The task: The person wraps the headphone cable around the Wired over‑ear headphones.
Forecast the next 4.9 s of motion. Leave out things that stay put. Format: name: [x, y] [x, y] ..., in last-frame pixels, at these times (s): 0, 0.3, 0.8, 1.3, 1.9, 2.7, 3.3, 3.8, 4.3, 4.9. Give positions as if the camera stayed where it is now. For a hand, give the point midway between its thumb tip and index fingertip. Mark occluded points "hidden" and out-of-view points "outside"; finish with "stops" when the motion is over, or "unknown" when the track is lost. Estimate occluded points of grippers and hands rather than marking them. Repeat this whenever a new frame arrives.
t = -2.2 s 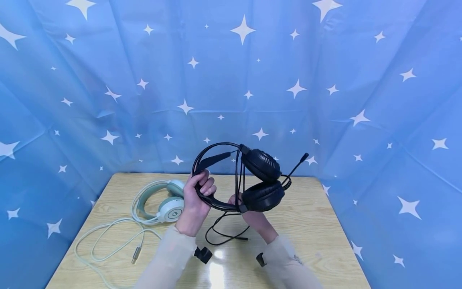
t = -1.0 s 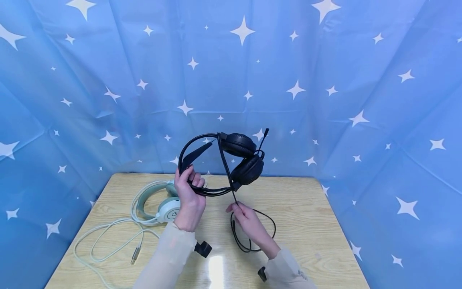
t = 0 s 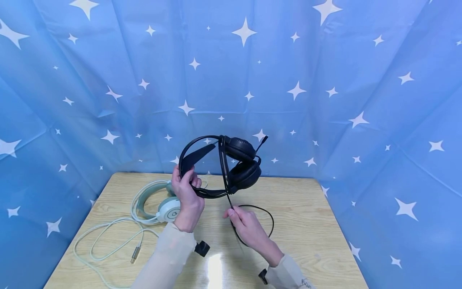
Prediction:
black wired over-ear headphones: [227, 166] [227, 167] [227, 170] [226, 174] [224, 180] [222, 185] [224, 193] [226, 198] [226, 204] [227, 212]
left hand: [197, 168] [198, 168] [204, 169] [206, 174] [208, 177] [209, 180] [212, 183] [214, 184] [212, 186] [208, 189]
right hand: [232, 214] [232, 215] [233, 214] [237, 220] [256, 214] [272, 193] [274, 187] stops

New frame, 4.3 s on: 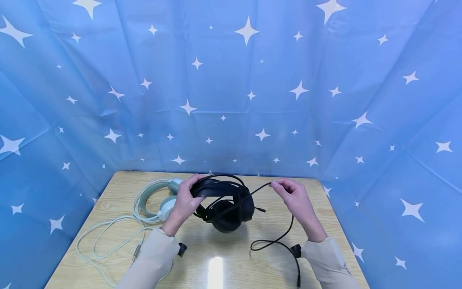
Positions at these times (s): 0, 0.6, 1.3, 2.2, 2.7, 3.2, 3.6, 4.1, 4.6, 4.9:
black wired over-ear headphones: [227, 203] [228, 211] [231, 218] [242, 215] [246, 195] [246, 184] [241, 177] [236, 174] stops
left hand: [214, 186] [209, 189] [204, 188] [207, 187] [208, 181] [209, 178] [205, 177] [202, 175] stops
right hand: [277, 185] [276, 186] [265, 186] [256, 190] [254, 192] [244, 208] [243, 212] [239, 214] [237, 214] [235, 215]

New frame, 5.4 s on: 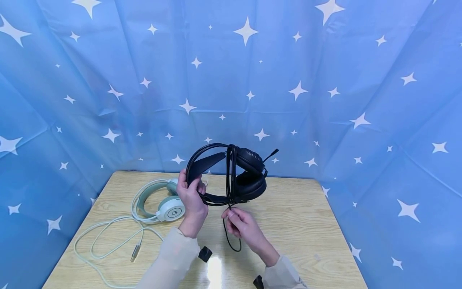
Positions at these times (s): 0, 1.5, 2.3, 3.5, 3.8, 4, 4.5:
black wired over-ear headphones: [231, 174] [228, 179] [226, 191] [228, 201] [226, 208] [227, 212] [229, 218]
left hand: [203, 174] [211, 179] [213, 184] [215, 185] [213, 186] stops
right hand: [231, 216] [243, 210] [259, 198] [264, 194] [266, 195] [267, 196] [266, 191]

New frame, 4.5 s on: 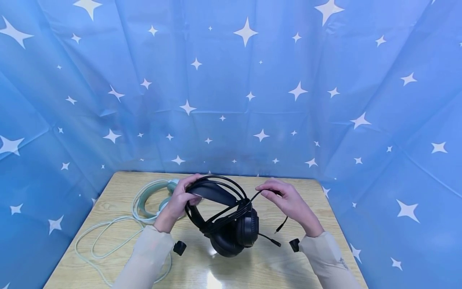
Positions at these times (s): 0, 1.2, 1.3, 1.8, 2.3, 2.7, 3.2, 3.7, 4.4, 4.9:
black wired over-ear headphones: [229, 218] [239, 221] [241, 218] [243, 200] [242, 190] [236, 178] [230, 176] [224, 178] stops
left hand: [210, 187] [207, 182] [206, 182] [205, 178] [205, 176] [201, 175] [200, 174] [206, 174] [210, 175] [217, 179]
right hand: [266, 192] [253, 193] [253, 195] [251, 200] unknown

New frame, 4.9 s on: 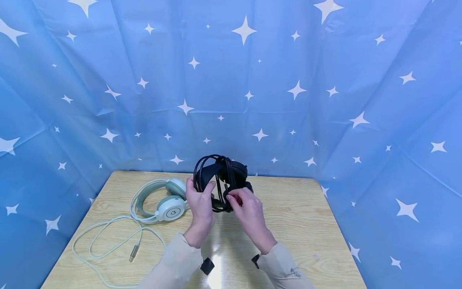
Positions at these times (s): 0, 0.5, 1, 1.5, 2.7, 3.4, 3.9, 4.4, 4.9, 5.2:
black wired over-ear headphones: [225, 180] [223, 182] [225, 188] [231, 194] [254, 200] [268, 200] [266, 199] [266, 200] [267, 199] [273, 198]
left hand: [215, 179] [211, 178] [213, 174] [226, 172] [234, 194] [222, 216] [228, 220] [234, 216] [260, 207] [262, 210]
right hand: [233, 196] [235, 202] [240, 198] [252, 194] [276, 193] [287, 195] [287, 193] [295, 193] [288, 202] [295, 202]

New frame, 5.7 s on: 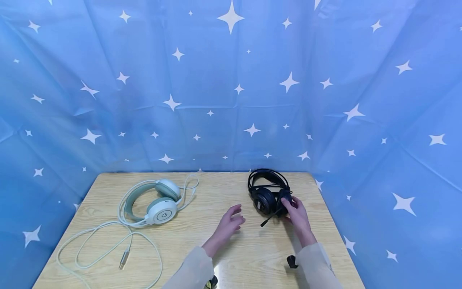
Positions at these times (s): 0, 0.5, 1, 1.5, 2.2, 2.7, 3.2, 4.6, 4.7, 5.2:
mint green wired over-ear headphones: [152, 202] [152, 202] [152, 202] [152, 202] [152, 202] [153, 202] [156, 200] [178, 194] [180, 194] [198, 205]
left hand: [248, 213] [234, 214] [195, 200] [147, 191] [127, 197] [130, 208] [131, 199] [164, 178] [169, 179] [194, 189]
right hand: [295, 198] [295, 202] [284, 205] [259, 219] [251, 225] [250, 226] [249, 226] [251, 227] [251, 227] [243, 216]

